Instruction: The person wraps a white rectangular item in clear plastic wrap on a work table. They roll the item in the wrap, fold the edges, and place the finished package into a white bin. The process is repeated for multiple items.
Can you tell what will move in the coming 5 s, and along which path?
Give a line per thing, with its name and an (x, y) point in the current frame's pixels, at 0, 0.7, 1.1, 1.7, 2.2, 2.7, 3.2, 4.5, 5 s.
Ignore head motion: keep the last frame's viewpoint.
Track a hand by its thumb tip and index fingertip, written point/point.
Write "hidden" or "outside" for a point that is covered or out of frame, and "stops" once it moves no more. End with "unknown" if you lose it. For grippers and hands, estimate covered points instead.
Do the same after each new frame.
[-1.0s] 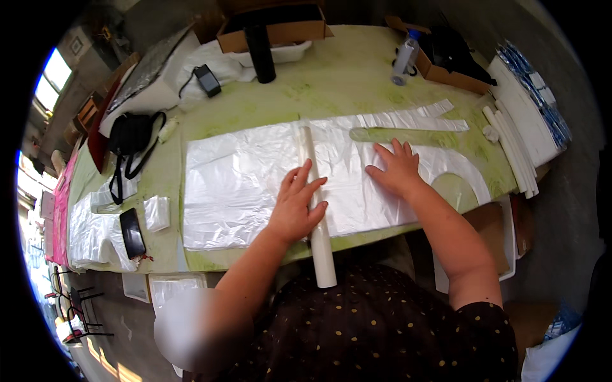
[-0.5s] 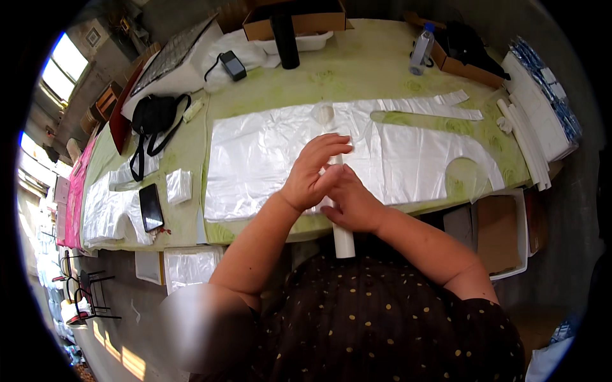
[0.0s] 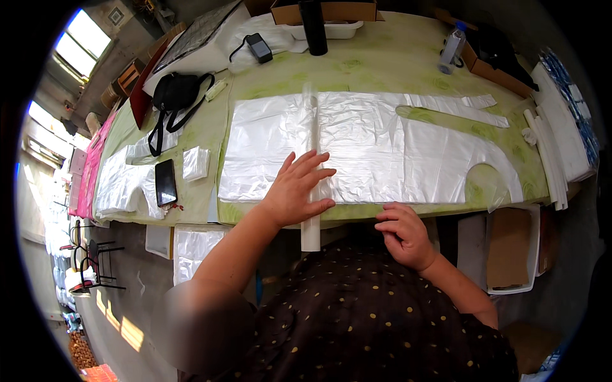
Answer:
white rolling tube: (310, 172) (228, 160) (261, 169) (342, 188) (380, 167) (399, 191) (425, 243) (429, 129) (430, 131)
thin translucent plastic apron sheet: (308, 146) (230, 143) (258, 143) (338, 162) (368, 146) (386, 171) (384, 175) (392, 211) (397, 193)
left hand: (320, 193)/(323, 177) (252, 176)/(223, 152) (259, 162)/(263, 155) (350, 188)/(348, 178) (366, 145)/(334, 120) (355, 119)/(353, 119) (350, 127)/(345, 129) (380, 219)/(403, 199) (390, 208)/(380, 168)
right hand: (388, 231)/(381, 226) (396, 232)/(392, 228) (389, 230)/(386, 215) (357, 222)/(362, 194) (395, 210)/(395, 191) (415, 228)/(417, 209) (443, 305)/(445, 286) (451, 168)/(454, 145) (398, 187)/(398, 181)

